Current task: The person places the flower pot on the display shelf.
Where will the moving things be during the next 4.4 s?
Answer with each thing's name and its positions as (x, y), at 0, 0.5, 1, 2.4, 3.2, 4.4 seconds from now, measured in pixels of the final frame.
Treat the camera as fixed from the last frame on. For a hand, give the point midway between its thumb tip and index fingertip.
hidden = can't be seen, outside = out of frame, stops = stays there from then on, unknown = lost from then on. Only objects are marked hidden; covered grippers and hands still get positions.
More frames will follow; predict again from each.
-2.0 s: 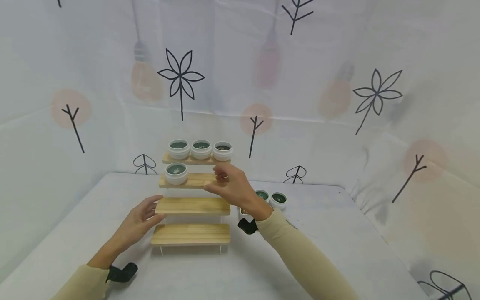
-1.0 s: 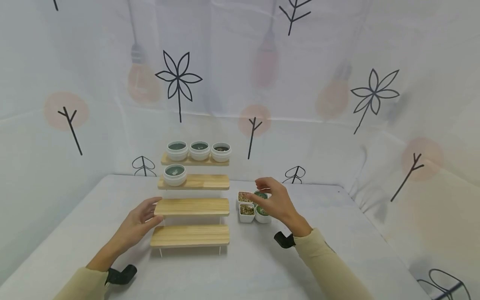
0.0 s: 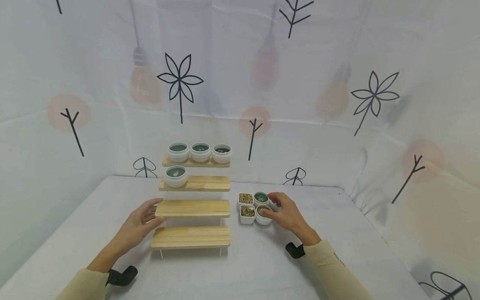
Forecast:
round white pot with light green succulent: (263, 215) (263, 215) (264, 215) (269, 202) (249, 180) (204, 170)
right hand: (271, 204) (269, 210) (268, 213) (274, 201) (254, 179) (207, 170)

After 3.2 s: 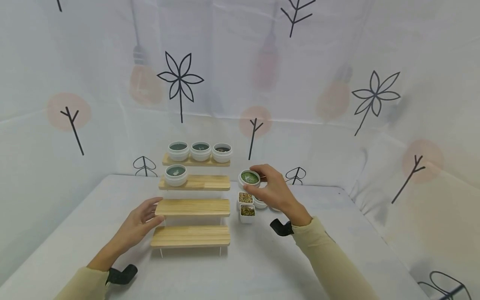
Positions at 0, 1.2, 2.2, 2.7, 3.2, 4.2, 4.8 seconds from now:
round white pot with light green succulent: (250, 180) (204, 169) (199, 174) stops
right hand: (254, 179) (207, 170) (203, 174) (203, 174) (215, 177) (255, 185) (261, 196)

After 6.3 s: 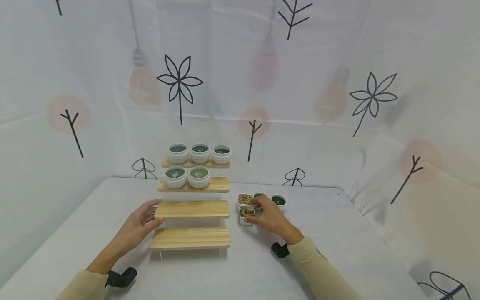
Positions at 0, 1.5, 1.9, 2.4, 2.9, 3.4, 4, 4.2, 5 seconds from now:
square white pot with brownish plant: (247, 216) (246, 218) (249, 213) (255, 200) (253, 191) (237, 179) (223, 176) stops
right hand: (254, 211) (252, 217) (255, 212) (261, 199) (259, 190) (243, 178) (230, 176) (228, 176) (236, 176)

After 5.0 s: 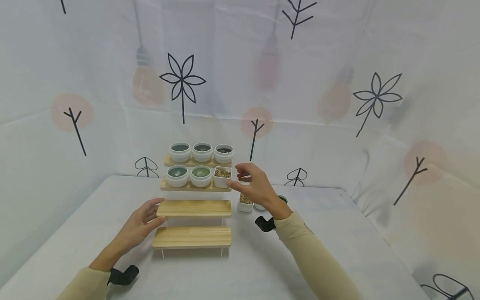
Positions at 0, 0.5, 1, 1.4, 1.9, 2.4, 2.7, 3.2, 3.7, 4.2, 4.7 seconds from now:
round white pot with dark green succulent: (282, 201) (282, 201) (282, 201) (282, 201) (282, 201) (282, 201) (280, 203) (280, 203) (281, 203) (281, 196) (269, 193)
right hand: (238, 176) (261, 185) (274, 190) (279, 194) (283, 197) (285, 198) (286, 199) (286, 201) (288, 200) (287, 193) (275, 191)

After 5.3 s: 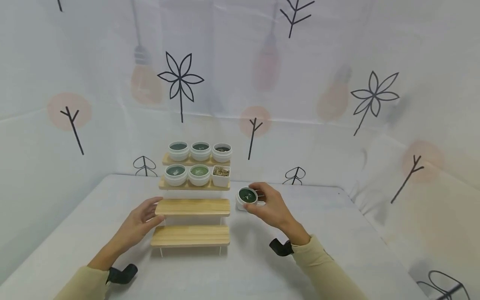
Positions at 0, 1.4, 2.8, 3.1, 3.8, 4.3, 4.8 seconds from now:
round white pot with dark green succulent: (247, 197) (189, 200) (179, 201) stops
right hand: (254, 197) (193, 201) (202, 203) (217, 205) (248, 193) (261, 190) (265, 193)

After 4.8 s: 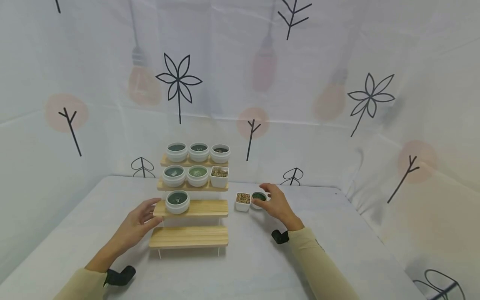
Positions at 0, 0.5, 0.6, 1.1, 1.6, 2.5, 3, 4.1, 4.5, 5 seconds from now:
round white pot with blue-green succulent: (259, 200) (259, 200) (259, 200) (259, 200) (261, 197) (249, 192) (234, 196) (201, 200) stops
right hand: (263, 194) (264, 196) (264, 196) (264, 197) (266, 194) (254, 190) (240, 195) (206, 200) (209, 200) (220, 198)

